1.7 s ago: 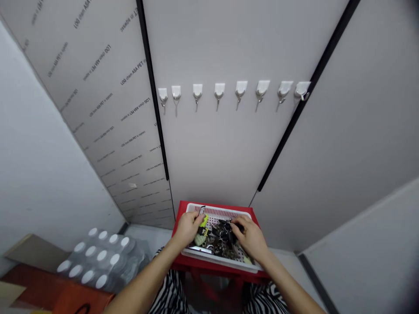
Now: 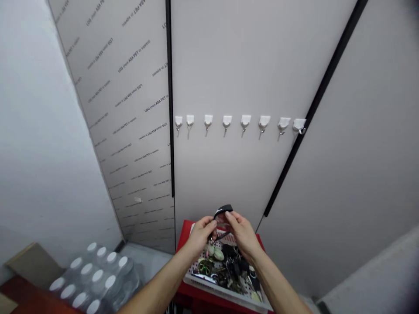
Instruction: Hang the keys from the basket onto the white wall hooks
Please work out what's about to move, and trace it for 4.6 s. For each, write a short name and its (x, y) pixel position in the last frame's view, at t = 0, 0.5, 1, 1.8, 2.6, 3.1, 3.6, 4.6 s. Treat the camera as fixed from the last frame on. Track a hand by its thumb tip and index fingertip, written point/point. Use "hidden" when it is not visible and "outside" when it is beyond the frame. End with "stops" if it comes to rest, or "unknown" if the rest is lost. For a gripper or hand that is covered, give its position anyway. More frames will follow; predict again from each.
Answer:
keychain with green charms and black strap: (217, 242) (206, 230) (183, 166) (174, 168) stops
car fob with braided black and brown strap: hidden hidden hidden hidden (212, 275) (212, 275) (211, 274) (204, 259)
left hand: (218, 221)/(219, 222) (210, 201)/(212, 202) (175, 140)/(178, 143) (173, 152)/(172, 149) (212, 260)/(214, 254) (213, 289)/(214, 277) (211, 294)/(214, 278) (211, 247)/(213, 247)
right hand: (225, 213)/(218, 215) (209, 187)/(206, 188) (175, 131)/(176, 130) (188, 160)/(188, 158) (232, 254)/(228, 246) (223, 274)/(217, 274) (223, 277)/(217, 275) (221, 270)/(216, 266)

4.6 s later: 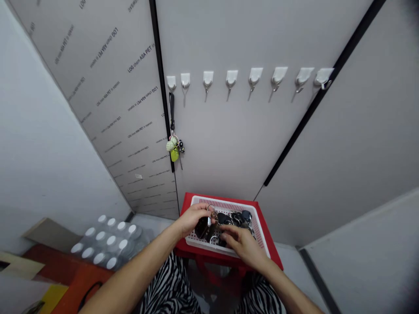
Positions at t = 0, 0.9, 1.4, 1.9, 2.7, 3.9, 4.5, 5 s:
car fob with braided black and brown strap: (206, 226) (213, 195) (189, 132) (185, 127) stops
left hand: (213, 216)/(214, 216) (216, 192)/(216, 193) (185, 117)/(192, 125) (184, 105)/(190, 117) (190, 154)/(192, 147) (218, 202)/(217, 207) (215, 208)/(216, 209) (212, 206)/(213, 207)
right hand: (223, 234)/(217, 231) (213, 183)/(219, 179) (182, 103)/(186, 103) (182, 98)/(184, 100) (224, 193)/(222, 192) (227, 222)/(224, 211) (230, 214)/(226, 210) (227, 230)/(225, 228)

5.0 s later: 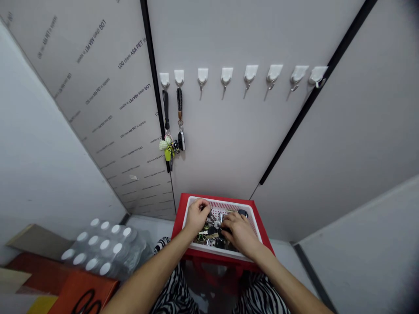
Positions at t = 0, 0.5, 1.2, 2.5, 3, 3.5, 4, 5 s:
silver and black keys on metal clip: hidden (213, 213) (221, 211) (205, 138) (203, 118) (200, 120) stops
left hand: (208, 207)/(209, 209) (205, 208)/(207, 206) (220, 206)/(224, 203) (202, 125)/(205, 131) (200, 104)/(201, 108) (198, 151)/(198, 146) (224, 235)/(229, 224) (216, 219)/(218, 212)
right hand: (224, 231)/(222, 229) (219, 218)/(217, 211) (227, 195)/(224, 191) (201, 117)/(201, 117) (201, 96)/(203, 92) (212, 151)/(210, 148) (238, 224)/(234, 220) (232, 204)/(233, 208)

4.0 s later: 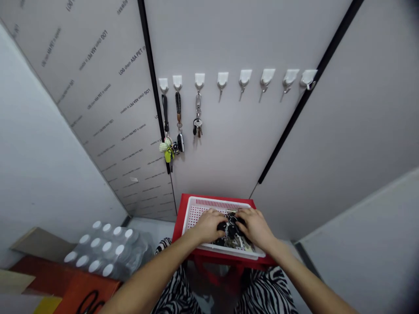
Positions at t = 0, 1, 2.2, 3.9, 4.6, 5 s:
left hand: (224, 233)/(229, 222) (216, 217)/(218, 211) (220, 217)/(222, 215) (221, 120)/(218, 118) (213, 200)/(216, 195) (219, 224)/(221, 218)
right hand: (238, 222)/(233, 218) (231, 203)/(232, 206) (251, 231)/(242, 226) (220, 97)/(219, 98) (228, 208)/(223, 208) (226, 223)/(224, 223)

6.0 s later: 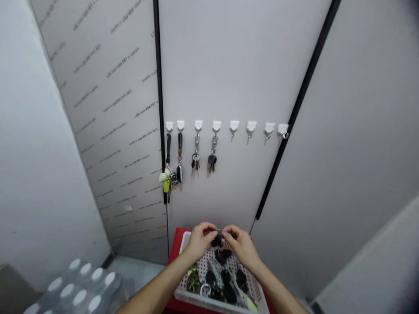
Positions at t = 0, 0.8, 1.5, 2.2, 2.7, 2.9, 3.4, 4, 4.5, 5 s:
ring of wide black-headed keys: (218, 240) (233, 143) (232, 147) stops
keys with rounded black fob: (223, 256) (223, 256) (223, 256) (221, 257) (219, 246) (225, 239) (248, 165) (248, 147) stops
left hand: (215, 233)/(218, 231) (233, 151)/(233, 143) (215, 231)/(219, 226) (217, 257)/(219, 250) (221, 252)/(225, 238) (225, 248)/(229, 234) (246, 173)/(252, 176) (248, 157)/(250, 156) (215, 263)/(220, 255) (215, 284)/(220, 272)
right hand: (223, 231)/(223, 236) (238, 134)/(236, 137) (231, 234)/(226, 234) (226, 252)/(224, 254) (225, 239)/(225, 244) (228, 228)/(228, 234) (253, 154)/(252, 157) (254, 137)/(251, 140) (233, 266)/(228, 265) (231, 275)/(224, 265)

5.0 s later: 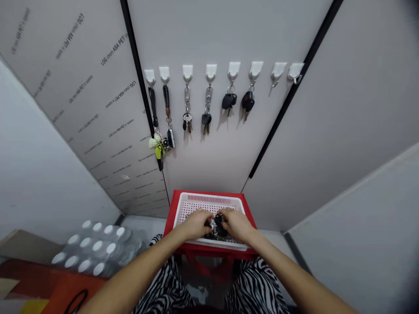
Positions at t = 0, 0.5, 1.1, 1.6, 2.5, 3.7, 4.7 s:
small black keys on linked rings: (214, 226) (212, 224) (216, 206) (235, 174) (269, 101) stops
black-headed key bunch with silver blades: hidden hidden (221, 223) (221, 223) (221, 223) (220, 221) (241, 186)
left hand: (210, 230)/(215, 222) (208, 228)/(212, 227) (212, 200)/(213, 202) (236, 180)/(240, 176) (267, 114)/(267, 105) (218, 219)/(220, 215) (237, 187)/(238, 179)
right hand: (224, 223)/(218, 216) (221, 224)/(216, 222) (222, 201)/(221, 206) (241, 166)/(241, 170) (278, 88)/(278, 90) (226, 215)/(223, 216) (249, 183)/(248, 189)

